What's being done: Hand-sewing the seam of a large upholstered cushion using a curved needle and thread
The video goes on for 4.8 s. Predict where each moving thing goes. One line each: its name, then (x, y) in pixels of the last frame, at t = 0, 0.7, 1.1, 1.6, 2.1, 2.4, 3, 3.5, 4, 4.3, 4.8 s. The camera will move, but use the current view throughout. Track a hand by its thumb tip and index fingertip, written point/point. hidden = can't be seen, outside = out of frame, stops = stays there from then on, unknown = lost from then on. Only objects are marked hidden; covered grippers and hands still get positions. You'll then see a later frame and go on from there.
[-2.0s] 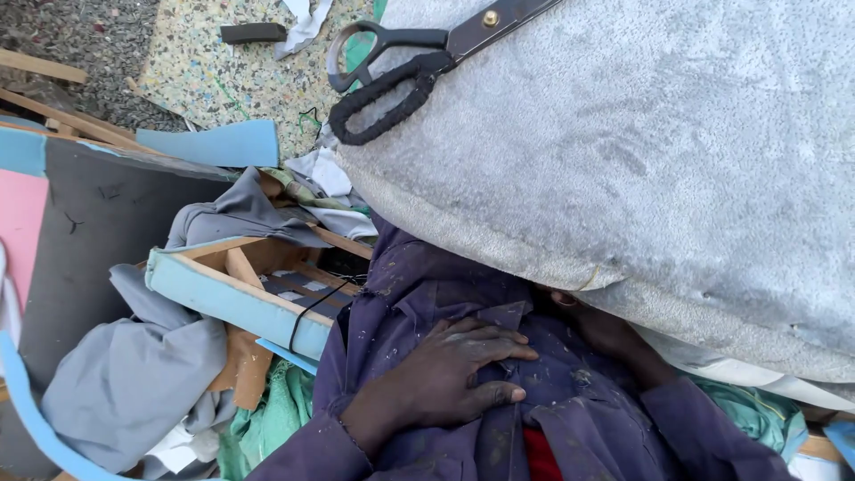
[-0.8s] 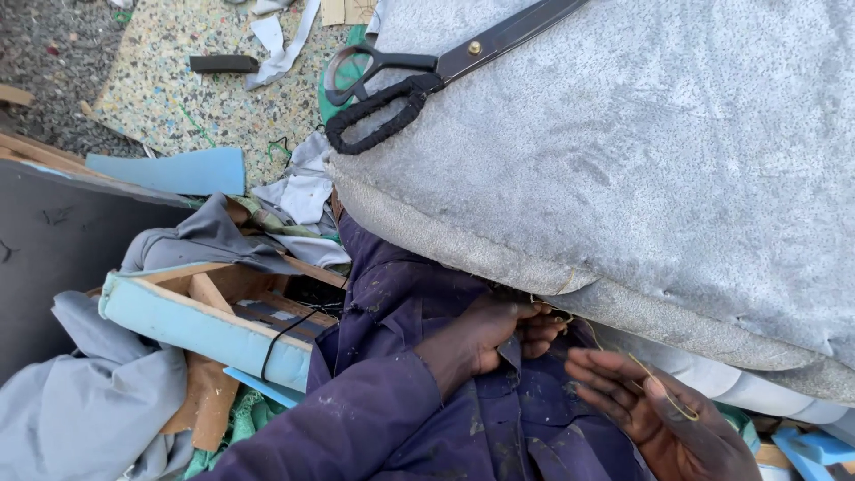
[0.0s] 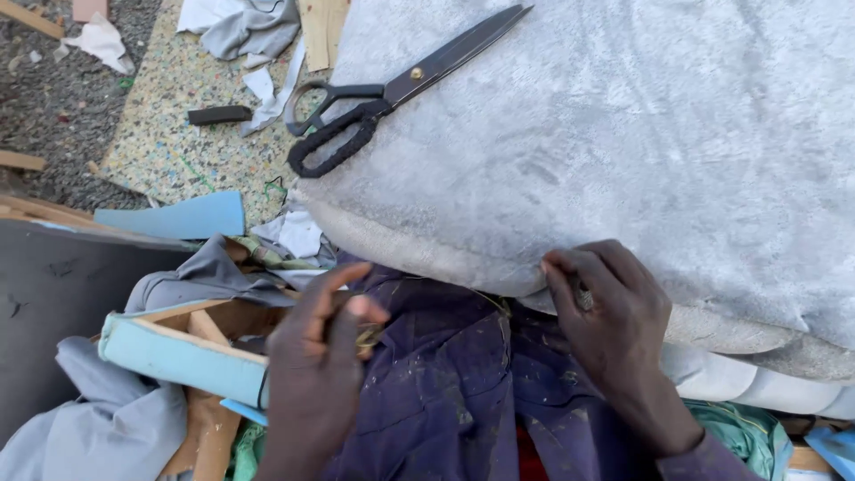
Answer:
curved metal needle: hidden (522, 260) (533, 255) (534, 253) (535, 254) (539, 254) (532, 251) (548, 259) (602, 364) (590, 314) (608, 380)
yellow thread: (492, 299) (532, 300) (537, 299) (538, 297) (533, 294) (512, 305) (519, 304) (528, 279) (535, 256) (544, 263) (550, 290)
left hand: (360, 300)/(371, 273) (499, 270)/(498, 264) (508, 266)/(504, 264) (508, 264)/(506, 273) (514, 258)/(519, 264) (527, 254)/(526, 260) (508, 267)/(501, 269) (545, 256)/(525, 262) (568, 316)/(604, 312) (556, 296)/(578, 307) (561, 347)/(576, 364)
right hand: (546, 260)/(552, 256) (536, 274)/(545, 273) (543, 286)/(547, 289) (541, 292)/(545, 293) (534, 300)/(539, 299) (533, 301)/(539, 297) (594, 245)/(587, 250) (553, 259)/(588, 283) (600, 337)/(590, 380) (557, 325)/(552, 347) (558, 321)/(510, 315)

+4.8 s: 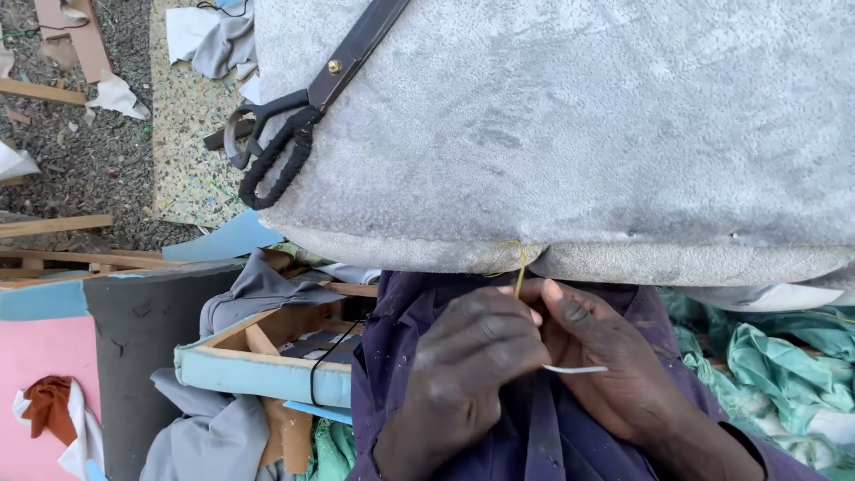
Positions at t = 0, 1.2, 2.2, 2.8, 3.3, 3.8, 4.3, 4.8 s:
curved metal needle: (574, 370) (606, 363) (597, 318) hidden hidden hidden (496, 239) (496, 245)
yellow thread: (521, 271) (491, 255) (502, 217) (547, 295) (430, 321) (453, 356) (533, 281) (527, 310)
left hand: (516, 345)/(544, 354) (552, 340)/(584, 352) (562, 302)/(574, 306) (314, 357)/(343, 357) (261, 389)/(269, 389) (302, 357)/(301, 335) (474, 257)/(470, 266) (468, 269)/(478, 301)
right hand: (546, 296)/(499, 297) (514, 253)/(502, 223) (503, 209)/(506, 221) (486, 211)/(485, 209) (478, 310)/(449, 269) (559, 278)/(540, 291) (603, 258)/(579, 262) (552, 295)/(530, 300)

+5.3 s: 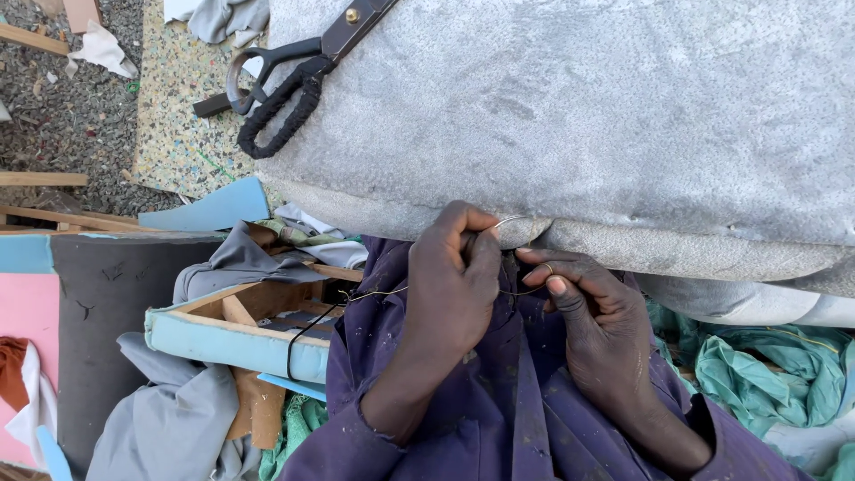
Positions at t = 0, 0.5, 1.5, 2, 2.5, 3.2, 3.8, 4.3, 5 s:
curved metal needle: (505, 220) (510, 225) (534, 217) (552, 228) (411, 290) (272, 351) (481, 243) (515, 227) (513, 220)
yellow thread: (521, 291) (517, 291) (371, 290) (374, 293) (397, 258) (449, 355) (570, 240) (580, 265) (543, 270)
left hand: (487, 236)/(497, 236) (497, 233)/(510, 232) (492, 233)/(491, 223) (505, 227)/(514, 224) (619, 267)/(632, 253) (278, 346)/(290, 341) (472, 255)/(489, 235) (484, 249)/(482, 241) (488, 244)/(489, 239)
right hand: (549, 274)/(526, 281) (546, 278)/(524, 277) (509, 368)/(494, 332) (561, 235)/(585, 246) (640, 285)/(673, 314) (565, 281)/(536, 285) (682, 222)/(644, 248) (700, 287)/(650, 310) (565, 367)/(524, 384)

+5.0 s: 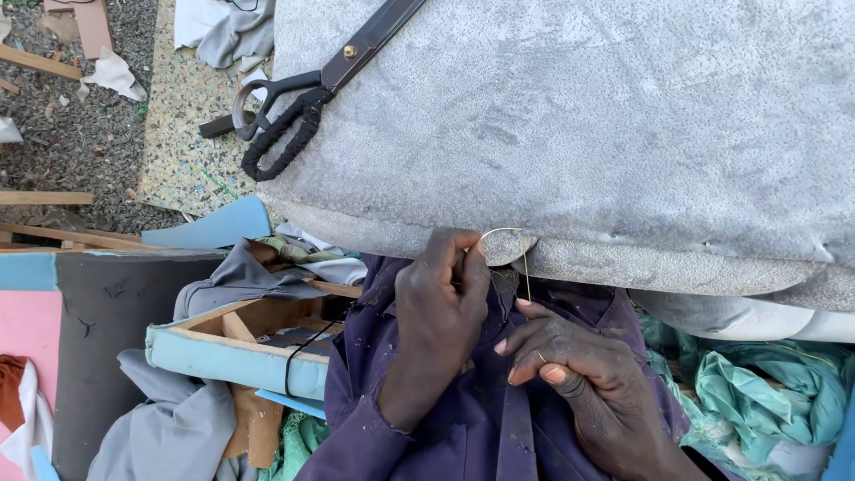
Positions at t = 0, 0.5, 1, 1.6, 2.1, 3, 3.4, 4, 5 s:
curved metal needle: (500, 228) (508, 229) (516, 224) (527, 220) (600, 358) (459, 265) (512, 235) (514, 233) (525, 234)
yellow thread: (526, 274) (520, 277) (491, 294) (495, 264) (498, 237) (520, 319) (607, 262) (607, 218) (606, 212)
left hand: (477, 251)/(477, 246) (489, 234)/(492, 240) (482, 240)/(469, 248) (533, 224)/(497, 225) (572, 303)/(599, 291) (427, 287)/(432, 274) (489, 255)/(491, 259) (495, 256)/(501, 251) (507, 247)/(515, 244)
right hand: (545, 363)/(509, 382) (536, 362)/(503, 383) (560, 427)/(523, 406) (550, 242)/(581, 266) (593, 319)/(609, 363) (582, 313)/(557, 313) (634, 242)/(610, 231) (630, 180)/(602, 172) (616, 175)/(587, 174)

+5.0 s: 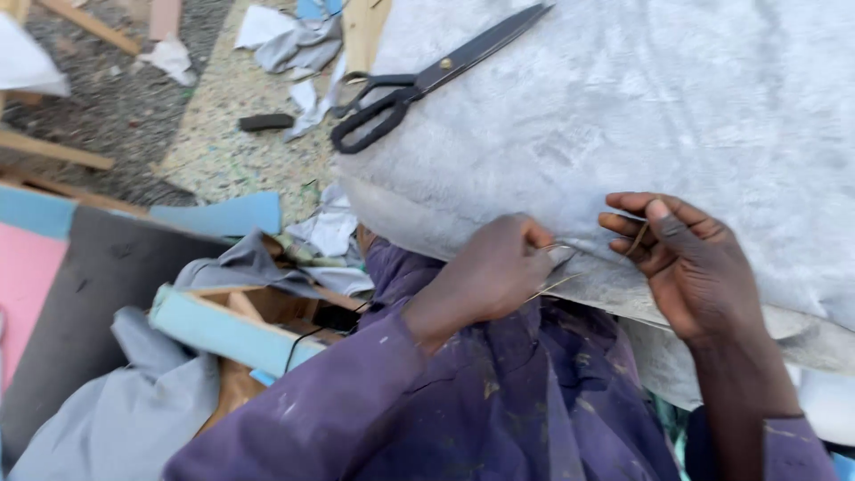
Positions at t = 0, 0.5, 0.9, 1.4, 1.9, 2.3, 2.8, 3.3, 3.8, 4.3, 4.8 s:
curved metal needle: (561, 246) (559, 247) (558, 247) (557, 245) (564, 249) (588, 262) (450, 294) (343, 319) (428, 290) (550, 249) (553, 245)
yellow thread: (637, 237) (641, 241) (642, 237) (611, 260) (446, 265) (569, 263) (499, 296) (447, 321) (565, 274) (596, 274) (575, 270)
left hand: (545, 253)/(548, 255) (524, 262)/(527, 258) (530, 265)/(531, 260) (530, 245)/(528, 263) (548, 268)/(545, 266) (535, 267)/(548, 266) (590, 285)/(612, 284) (326, 335)/(338, 334) (462, 269)/(470, 259) (523, 262)/(524, 257) (526, 261)/(531, 258)
right hand: (650, 206)/(623, 203) (660, 214)/(633, 211) (661, 203)/(630, 198) (656, 202)/(631, 198) (594, 295)/(576, 283) (649, 264)/(635, 278) (612, 306)/(638, 335) (527, 307)/(495, 286) (622, 280)/(582, 291) (698, 280)/(661, 304) (614, 324)/(566, 342)

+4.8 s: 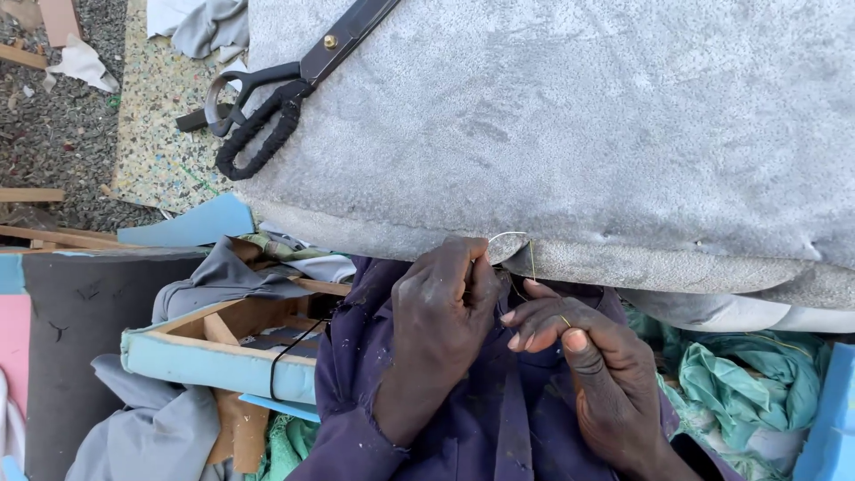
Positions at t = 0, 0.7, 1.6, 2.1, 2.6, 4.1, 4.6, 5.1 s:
curved metal needle: (506, 232) (547, 231) (536, 231) (398, 286) (281, 334) (516, 236) (529, 241) (534, 230)
yellow thread: (532, 263) (529, 260) (514, 292) (470, 297) (437, 301) (532, 291) (536, 291) (544, 289)
left hand: (479, 255)/(483, 253) (525, 241)/(527, 246) (531, 228)/(509, 245) (595, 284)/(623, 273) (308, 338)/(330, 321) (498, 247)/(507, 245) (531, 249)/(516, 251) (503, 262)/(497, 261)
right hand: (577, 334)/(530, 351) (556, 326)/(520, 341) (551, 241)/(584, 253) (622, 312)/(658, 330) (500, 302)/(460, 274) (540, 311)/(515, 313) (517, 383)/(506, 351) (605, 264)/(586, 232)

